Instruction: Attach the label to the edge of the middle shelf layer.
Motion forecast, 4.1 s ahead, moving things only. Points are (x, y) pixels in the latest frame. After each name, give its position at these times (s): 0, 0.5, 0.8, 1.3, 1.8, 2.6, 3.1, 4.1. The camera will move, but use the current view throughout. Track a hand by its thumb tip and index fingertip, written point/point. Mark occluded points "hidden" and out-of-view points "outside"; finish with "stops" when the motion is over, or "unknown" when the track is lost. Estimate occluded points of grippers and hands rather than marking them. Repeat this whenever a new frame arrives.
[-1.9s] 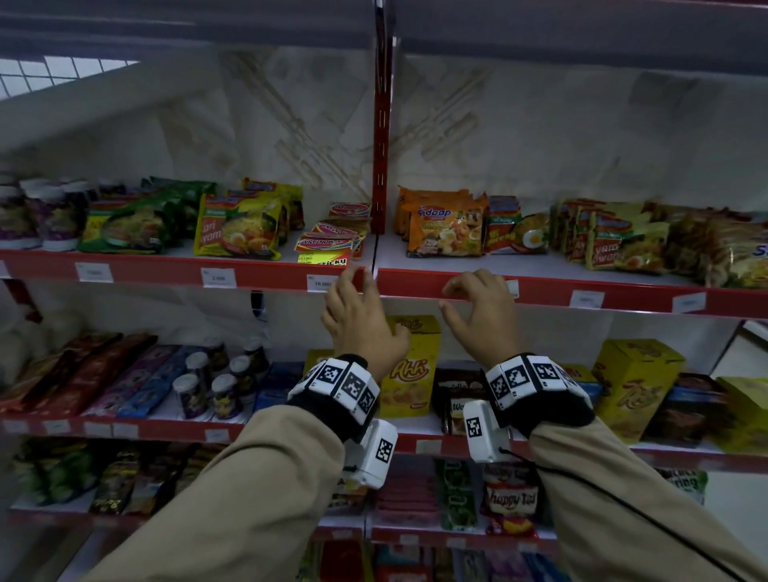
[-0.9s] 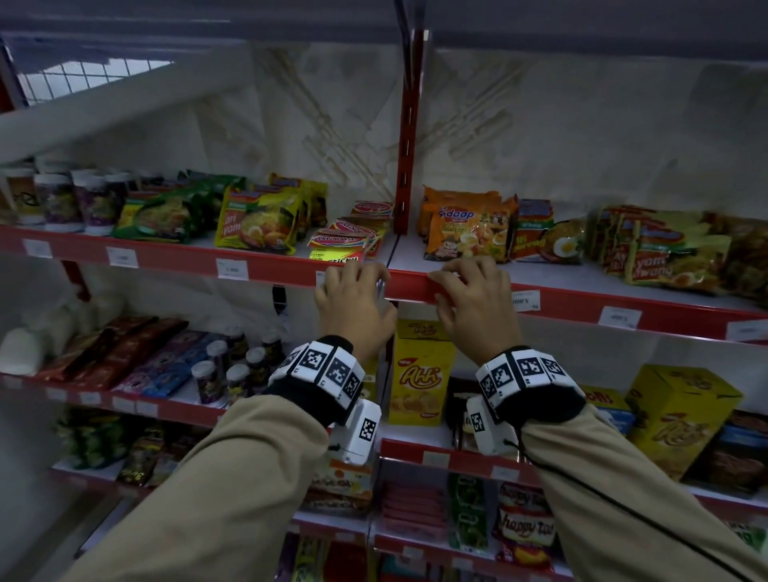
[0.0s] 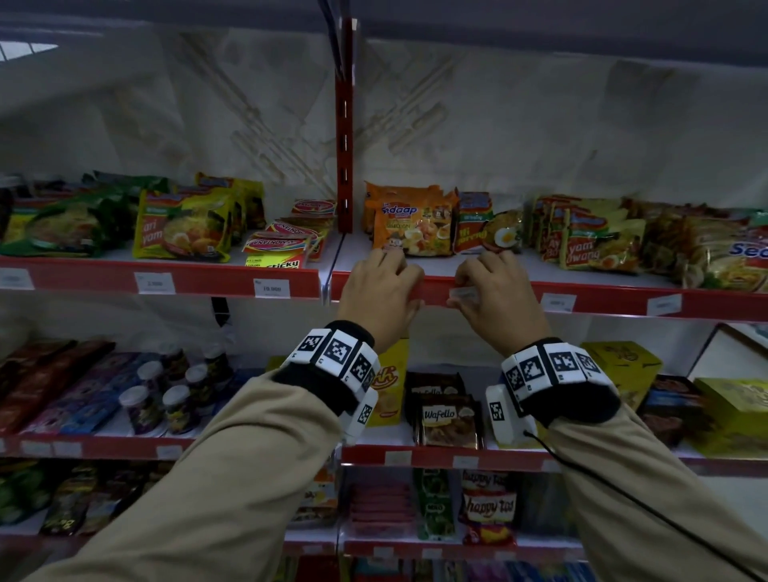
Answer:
white price label: (463, 295) (461, 299) (450, 289) (431, 273) (423, 280) (422, 298) stops
left hand: (422, 297)/(414, 278) (416, 289)/(409, 287) (417, 283)/(410, 285) (419, 279)/(409, 279) (410, 283)/(408, 270) (408, 284)/(401, 284) (408, 286)/(401, 285) (510, 303)/(516, 276)
right hand: (449, 303)/(463, 282) (456, 298)/(458, 286) (456, 283)/(454, 280) (444, 270)/(437, 261) (438, 274)/(433, 272) (444, 291)/(438, 286) (445, 292)/(445, 286) (545, 306)/(560, 288)

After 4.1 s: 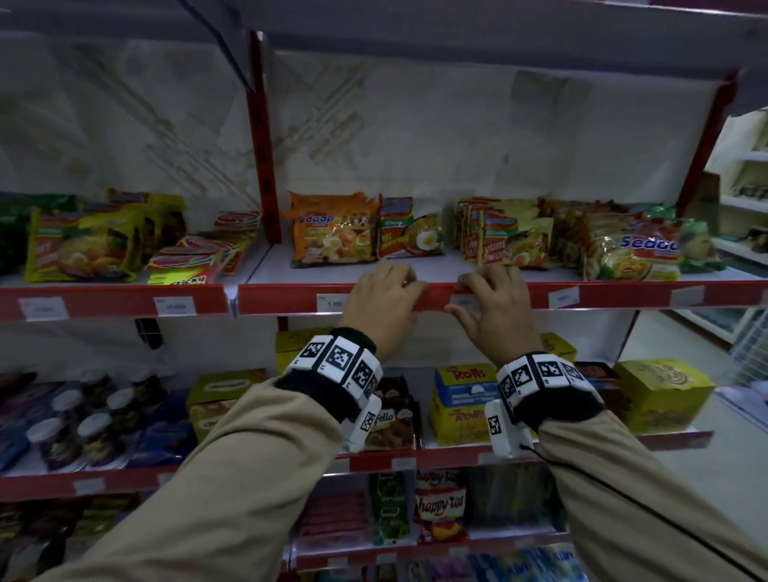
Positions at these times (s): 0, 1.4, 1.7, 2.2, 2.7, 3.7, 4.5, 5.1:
white price label: (464, 301) (456, 282) (456, 285) (437, 285) (436, 298) (429, 305) (436, 303) (436, 303)
left hand: (415, 306)/(422, 279) (441, 282)/(430, 284) (441, 288)/(429, 286) (423, 290)/(414, 277) (420, 291)/(408, 290) (416, 294)/(407, 288) (430, 290)/(419, 285) (531, 304)/(531, 286)
right hand: (452, 306)/(466, 288) (459, 283)/(461, 268) (469, 272)/(466, 270) (454, 275)/(450, 276) (443, 297)/(443, 289) (445, 300)/(445, 294) (489, 306)/(498, 289) (551, 305)/(562, 288)

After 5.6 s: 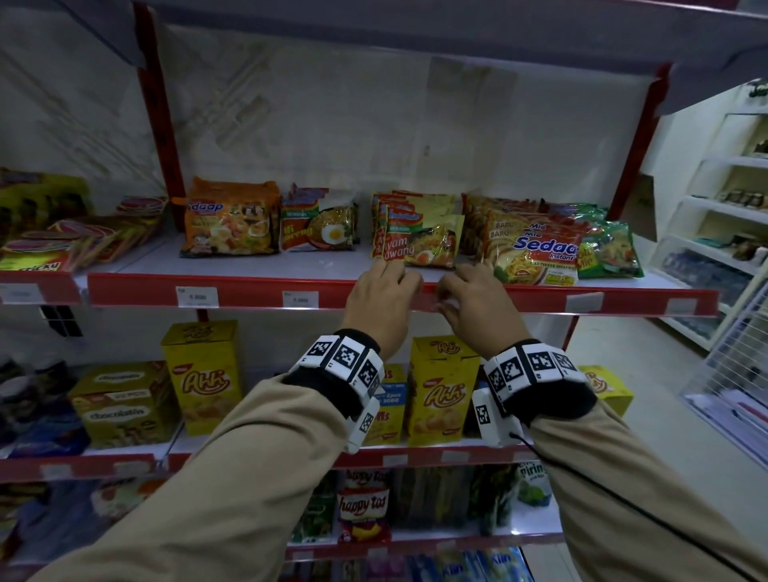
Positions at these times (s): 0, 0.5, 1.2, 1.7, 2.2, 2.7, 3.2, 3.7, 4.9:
white price label: (449, 305) (443, 274) (448, 274) (433, 299) (432, 303) (429, 305) (426, 305) (423, 304) (434, 303)
left hand: (398, 300)/(410, 289) (423, 283)/(413, 273) (422, 288)/(413, 278) (419, 292)/(417, 288) (417, 290)/(412, 288) (420, 294)/(410, 288) (405, 293)/(410, 289) (408, 298)/(413, 288) (424, 295)/(417, 286)
right hand: (437, 305)/(442, 294) (451, 275)/(457, 257) (465, 269)/(459, 267) (449, 296)/(448, 293) (450, 297)/(449, 294) (451, 300)/(456, 293) (445, 303)/(444, 285) (438, 299)/(435, 294) (482, 307)/(482, 288)

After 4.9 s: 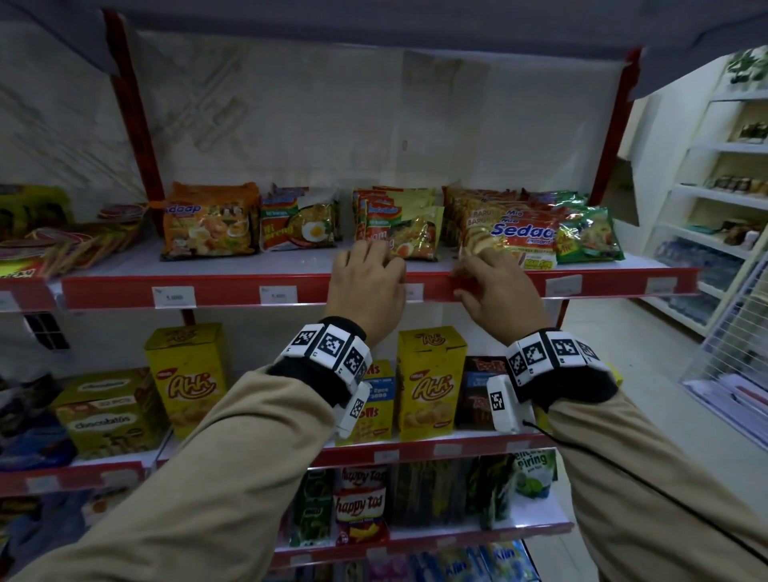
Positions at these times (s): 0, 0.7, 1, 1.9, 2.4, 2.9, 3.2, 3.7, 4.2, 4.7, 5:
white price label: (563, 286) hidden hidden (565, 287) (563, 289) (560, 277) (558, 268) (549, 276) (537, 270) (534, 266) (533, 281)
left hand: (400, 284)/(393, 276) (510, 304)/(502, 270) (518, 306)/(509, 267) (530, 294)/(526, 276) (531, 295)/(527, 279) (534, 295)/(528, 280) (543, 266)/(527, 269) (531, 276)/(518, 275) (520, 277)/(513, 264) (524, 276)/(512, 263) (518, 279)/(506, 276)
right hand: (460, 294)/(459, 275) (541, 294)/(548, 285) (543, 293)/(549, 280) (555, 295)/(562, 276) (558, 292)/(559, 274) (564, 265)/(565, 264) (558, 258)/(567, 258) (561, 264)/(560, 256) (549, 262)/(546, 260) (545, 262)/(542, 259) (542, 279)/(543, 273)

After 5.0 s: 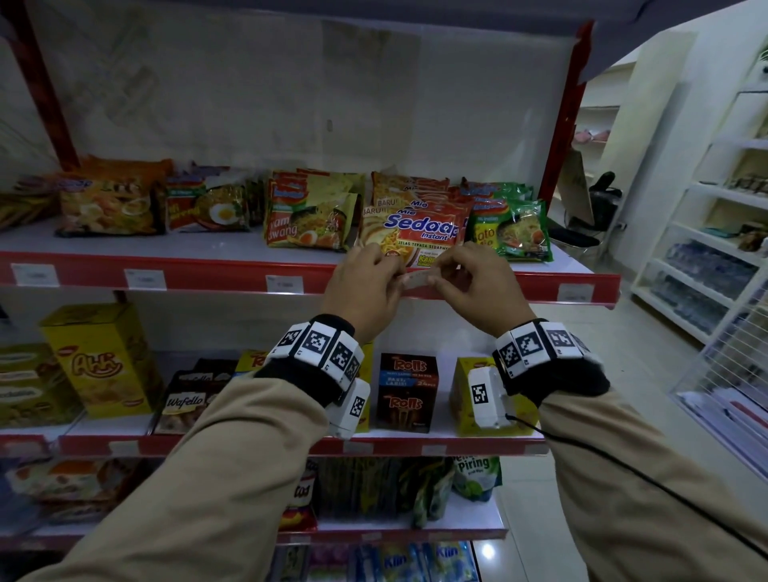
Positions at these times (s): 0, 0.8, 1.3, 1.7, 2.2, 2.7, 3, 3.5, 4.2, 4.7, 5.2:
white price label: (575, 293) (575, 293) (575, 293) (575, 293) (575, 292) (576, 291) (577, 292) (567, 285) (551, 273) (540, 283) (539, 292)
left hand: (403, 277)/(396, 272) (406, 279)/(395, 276) (404, 275)/(393, 272) (401, 276)/(394, 271) (416, 276)/(403, 267) (524, 310)/(523, 270) (535, 304)/(528, 275) (545, 295)/(531, 281) (538, 280)/(527, 277) (529, 283)/(521, 278) (533, 285)/(521, 280)
right hand: (431, 277)/(435, 272) (436, 289)/(439, 279) (435, 289)/(437, 279) (437, 290)/(442, 276) (495, 298)/(510, 281) (563, 299)/(571, 280) (574, 296)/(573, 277) (575, 278)/(570, 275) (576, 269)/(567, 264) (563, 282)/(555, 276) (564, 290)/(553, 285)

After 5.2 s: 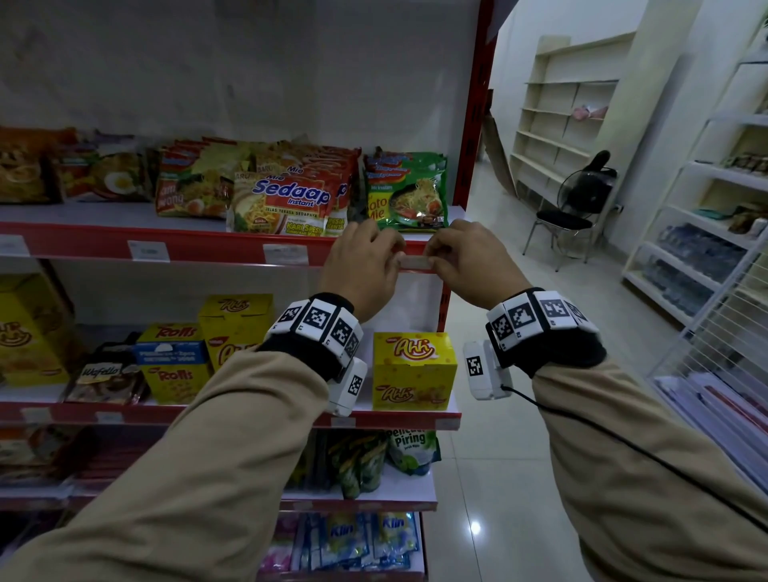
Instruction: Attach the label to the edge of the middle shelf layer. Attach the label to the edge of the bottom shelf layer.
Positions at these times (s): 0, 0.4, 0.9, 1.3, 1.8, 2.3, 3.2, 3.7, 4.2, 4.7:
white price label: (446, 424) (446, 424) (446, 424) (446, 424) (446, 424) (446, 424) (446, 424) (441, 425) (417, 410) (413, 420)
left hand: (398, 253)/(392, 249) (397, 251)/(389, 252) (392, 256)/(388, 250) (386, 294)/(387, 252) (388, 393)/(391, 353) (406, 452)/(407, 411) (405, 449)/(410, 418) (407, 436)/(410, 422) (412, 416)/(409, 412) (408, 423)/(401, 424)
right hand: (434, 259)/(427, 254) (433, 259)/(427, 255) (438, 259)/(441, 249) (441, 287)/(441, 259) (443, 411)/(442, 394) (439, 451)/(465, 422) (451, 439)/(453, 424) (448, 426)/(445, 421) (418, 419)/(429, 408) (416, 416)/(414, 412)

